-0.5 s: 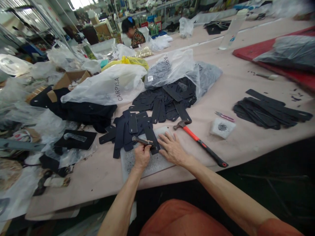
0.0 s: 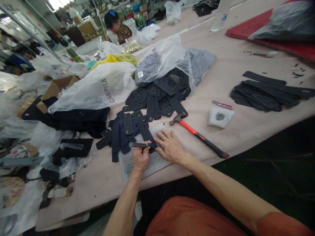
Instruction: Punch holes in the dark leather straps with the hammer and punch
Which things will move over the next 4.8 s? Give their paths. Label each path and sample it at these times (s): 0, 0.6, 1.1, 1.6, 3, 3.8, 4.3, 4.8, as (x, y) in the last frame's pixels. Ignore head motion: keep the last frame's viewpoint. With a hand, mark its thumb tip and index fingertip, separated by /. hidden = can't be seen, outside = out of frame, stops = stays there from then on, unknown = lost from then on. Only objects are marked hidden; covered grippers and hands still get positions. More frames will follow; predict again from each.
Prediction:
claw hammer with red and black handle: (198, 135) (198, 135) (196, 135) (197, 146) (198, 137) stops
metal hole punch: (141, 145) (147, 145) (148, 144) (152, 143) (149, 143) (128, 149) stops
dark leather strap: (147, 136) (148, 135) (145, 135) (145, 135) (145, 135) (147, 137) (154, 99) (156, 92)
left hand: (148, 146)/(150, 143) (150, 147)/(153, 143) (151, 147)/(152, 143) (151, 148)/(152, 146) (150, 147)/(151, 145) (134, 151)/(136, 148) stops
right hand: (158, 149)/(154, 138) (158, 149)/(154, 138) (190, 136)/(190, 129) (186, 136)/(189, 141) (167, 142)/(162, 134) (149, 134)/(149, 126) (150, 93)/(151, 86) (121, 129)/(127, 120)

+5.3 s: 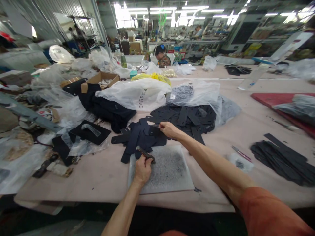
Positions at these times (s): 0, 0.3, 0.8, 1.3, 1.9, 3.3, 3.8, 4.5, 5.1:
claw hammer with red and black handle: (214, 174) (214, 174) (214, 174) (214, 174) (214, 174) (214, 174) (214, 174) (216, 178) (222, 153)
metal hole punch: (146, 154) (144, 153) (144, 153) (144, 153) (161, 146) (162, 145) (164, 146) (165, 146) (166, 143)
dark leather strap: (156, 130) (168, 163) (166, 164) (166, 167) (167, 170) stops
left hand: (150, 159)/(152, 157) (149, 158)/(150, 157) (150, 157)/(150, 156) (150, 158)/(151, 157) (163, 149)/(164, 148) (165, 149)/(166, 148) (165, 150)/(167, 148) (166, 151)/(167, 150) (166, 151)/(166, 151)
right hand: (162, 131)/(159, 131) (170, 159)/(167, 163) (167, 173)/(168, 159) (169, 176)/(164, 159) (169, 176)/(166, 162) (171, 176)/(168, 161) (170, 176)/(167, 161) (215, 179)/(218, 181) (223, 155)/(220, 164)

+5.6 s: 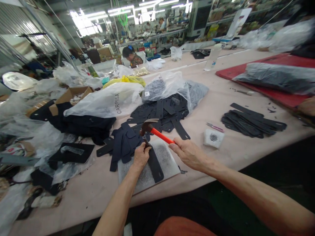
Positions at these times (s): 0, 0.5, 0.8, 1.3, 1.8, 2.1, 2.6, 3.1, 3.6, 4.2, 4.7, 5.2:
claw hammer with red and black handle: (173, 144) (175, 142) (174, 138) (185, 126) (179, 141) (190, 145) (191, 153) (191, 153) (191, 153) (191, 153) (191, 153) (191, 157)
metal hole punch: (147, 142) (148, 143) (147, 143) (147, 142) (149, 143) (148, 144) (142, 144) (137, 146) (141, 145) (143, 145) (144, 145) (146, 144)
right hand: (171, 145)/(175, 151) (172, 143)/(175, 146) (173, 140)/(175, 141) (180, 127)/(182, 133) (177, 138)/(183, 142) (188, 142)/(191, 151) (156, 170)/(152, 157) (157, 170)/(153, 157) (157, 170)/(153, 156) (157, 169)/(154, 156) (157, 169)/(154, 156) (190, 157)/(190, 155)

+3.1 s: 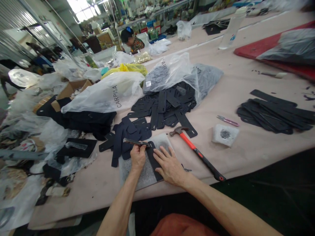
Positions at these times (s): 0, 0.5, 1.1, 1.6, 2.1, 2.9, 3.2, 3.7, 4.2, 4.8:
claw hammer with red and black handle: (195, 150) (195, 150) (195, 150) (195, 150) (195, 154) (196, 102) (182, 138) (193, 134) (198, 154) (198, 154)
metal hole punch: (136, 143) (140, 142) (142, 142) (143, 141) (146, 140) (148, 137) (148, 140) (148, 138) (147, 140) (135, 143)
right hand: (157, 169)/(153, 155) (157, 168)/(153, 154) (156, 168)/(154, 154) (157, 168)/(154, 154) (194, 155)/(195, 153) (179, 119)/(184, 126) (170, 142)/(180, 146) (186, 135)/(193, 144) (156, 165)/(154, 151) (154, 166)/(152, 154)

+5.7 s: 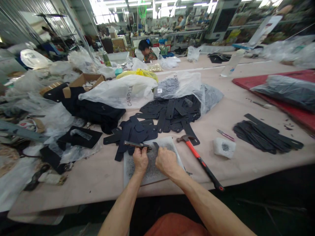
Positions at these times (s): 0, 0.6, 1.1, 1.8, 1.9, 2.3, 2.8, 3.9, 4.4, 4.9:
metal hole punch: (137, 145) (143, 145) (155, 151) (161, 154) (162, 156) (156, 157) (154, 158) (157, 158) (154, 156) (143, 148)
dark leather strap: (158, 152) (168, 161) (168, 164) (169, 172) (169, 172) (165, 174) (165, 176) (167, 179) (165, 174) (163, 159)
left hand: (145, 147)/(145, 146) (151, 149)/(152, 149) (163, 157)/(163, 157) (168, 164)/(169, 161) (168, 166)/(170, 163) (163, 164)/(164, 163) (162, 166)/(163, 164) (165, 167)/(165, 164) (164, 162)/(162, 160) (153, 151)/(151, 151)
right hand: (160, 157)/(160, 153) (168, 155)/(168, 156) (169, 160)/(168, 158) (172, 161)/(173, 160) (173, 160)/(172, 158) (174, 164)/(170, 154) (167, 165)/(163, 154) (169, 162)/(166, 153) (170, 167)/(166, 162) (168, 165)/(167, 167)

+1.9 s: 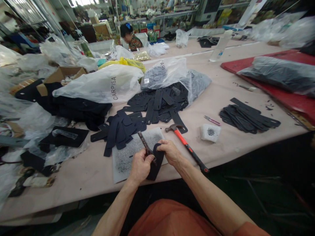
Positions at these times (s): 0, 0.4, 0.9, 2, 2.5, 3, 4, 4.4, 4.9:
metal hole punch: (147, 147) (141, 149) (140, 150) (143, 150) (140, 148) (128, 142) (132, 140) (134, 139) (134, 148)
dark leather strap: (156, 162) (152, 164) (152, 166) (154, 168) (152, 164) (149, 150) (146, 138) (145, 134) (145, 133)
left hand: (153, 156)/(155, 153) (148, 155)/(150, 154) (147, 157)/(149, 155) (151, 157)/(152, 155) (149, 153)/(148, 151) (137, 143)/(137, 143) unknown
right hand: (158, 150)/(158, 148) (159, 153)/(155, 145) (152, 155)/(148, 145) (154, 152)/(152, 144) (154, 157)/(151, 153) (153, 155)/(153, 157) (154, 153)/(153, 144) (150, 149)/(149, 143) (146, 150)/(142, 149)

